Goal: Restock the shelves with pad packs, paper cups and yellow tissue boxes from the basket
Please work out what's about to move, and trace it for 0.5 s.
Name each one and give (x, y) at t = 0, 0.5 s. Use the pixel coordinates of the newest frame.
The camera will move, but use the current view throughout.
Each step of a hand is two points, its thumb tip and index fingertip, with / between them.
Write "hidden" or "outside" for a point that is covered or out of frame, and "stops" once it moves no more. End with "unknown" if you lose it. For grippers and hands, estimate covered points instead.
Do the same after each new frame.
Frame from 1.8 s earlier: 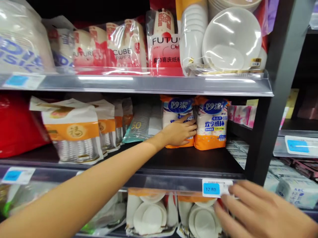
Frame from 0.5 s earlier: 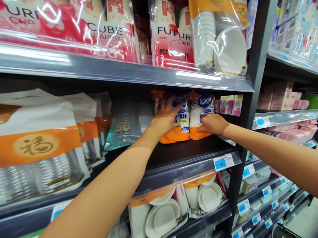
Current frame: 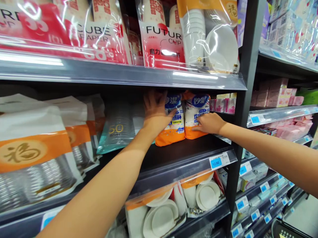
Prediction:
left hand: (174, 111)/(166, 91) (168, 105)/(153, 97)

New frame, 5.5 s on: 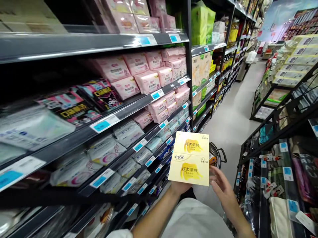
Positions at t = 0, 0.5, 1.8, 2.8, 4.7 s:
yellow tissue box pack: (190, 158) (194, 166) (188, 170) (169, 173) (118, 150)
right hand: (211, 179)/(210, 167) (214, 194)/(212, 171) (208, 197)/(207, 175) (187, 194)/(187, 174) (155, 160)/(158, 124)

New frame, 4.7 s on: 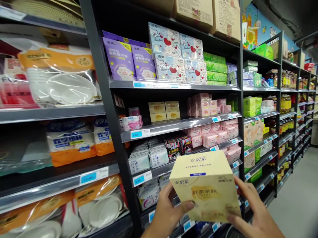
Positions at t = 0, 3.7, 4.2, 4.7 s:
yellow tissue box pack: hidden outside outside (255, 207)
right hand: (227, 210)/(228, 176) outside outside (259, 218)/(262, 213)

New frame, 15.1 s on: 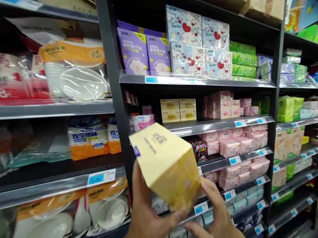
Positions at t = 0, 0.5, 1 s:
right hand: (191, 217)/(204, 185) (212, 127)/(213, 118) (210, 127)/(209, 120)

